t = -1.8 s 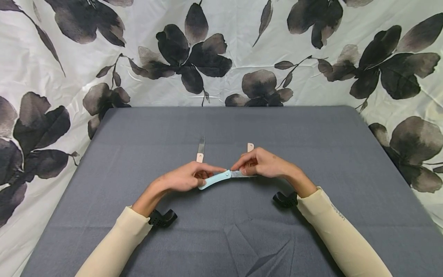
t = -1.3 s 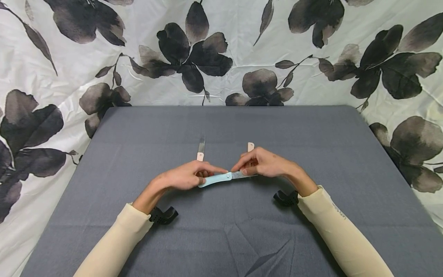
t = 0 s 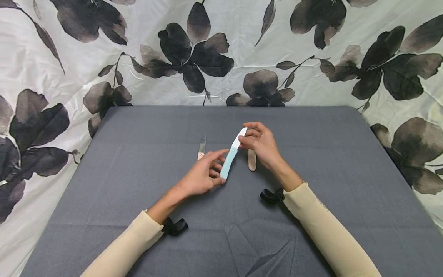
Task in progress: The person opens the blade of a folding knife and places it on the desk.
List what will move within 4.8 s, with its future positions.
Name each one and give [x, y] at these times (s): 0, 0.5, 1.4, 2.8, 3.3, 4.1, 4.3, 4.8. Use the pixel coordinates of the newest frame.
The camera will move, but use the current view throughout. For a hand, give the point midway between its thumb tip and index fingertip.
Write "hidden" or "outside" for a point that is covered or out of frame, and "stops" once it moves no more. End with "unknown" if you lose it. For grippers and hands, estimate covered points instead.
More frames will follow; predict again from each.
light blue folding knife: [233, 152] [229, 155] [229, 163] [227, 161] [230, 158] stops
pink folding knife: [252, 158] [252, 158] [252, 158] [252, 158] [252, 158] [252, 158] [252, 158] [260, 163]
left hand: [232, 166] [232, 168] [232, 172] [230, 170] [238, 167] [251, 168] [253, 167] [256, 166]
right hand: [246, 132] [241, 133] [237, 140] [234, 141] [244, 137] [258, 142] stops

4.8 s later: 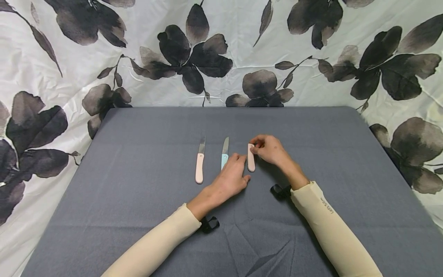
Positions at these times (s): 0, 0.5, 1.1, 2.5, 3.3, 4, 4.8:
pink folding knife: [251, 158] [249, 159] [247, 156] [245, 148] [243, 150] [242, 151] [239, 145]
left hand: [254, 166] [255, 167] [254, 163] [252, 149] [250, 150] [247, 153] [244, 146]

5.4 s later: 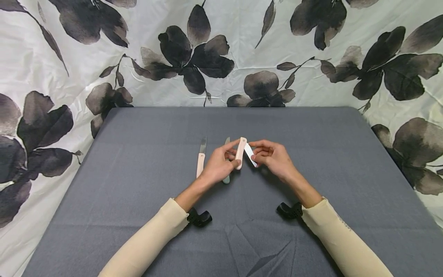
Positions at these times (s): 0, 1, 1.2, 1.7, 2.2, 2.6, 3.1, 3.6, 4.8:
pink folding knife: [242, 150] [244, 154] [245, 154] [244, 153] [246, 154] [246, 155] [247, 153] [247, 155] [248, 163]
left hand: [246, 150] [247, 158] [247, 158] [246, 158] [247, 160] [245, 160] [245, 160] [244, 161] [244, 170]
right hand: [255, 151] [260, 156] [261, 157] [261, 156] [264, 157] [265, 157] [265, 157] [265, 158] [266, 161]

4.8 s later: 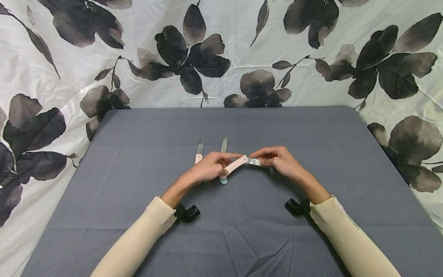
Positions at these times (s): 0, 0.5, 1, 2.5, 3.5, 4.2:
pink folding knife: [243, 160] [243, 161] [243, 163] [255, 156] stops
left hand: [239, 166] [239, 166] [238, 168] [256, 169] [263, 168] [263, 168]
right hand: [261, 158] [261, 158] [259, 159] [268, 136] [268, 133] [263, 135]

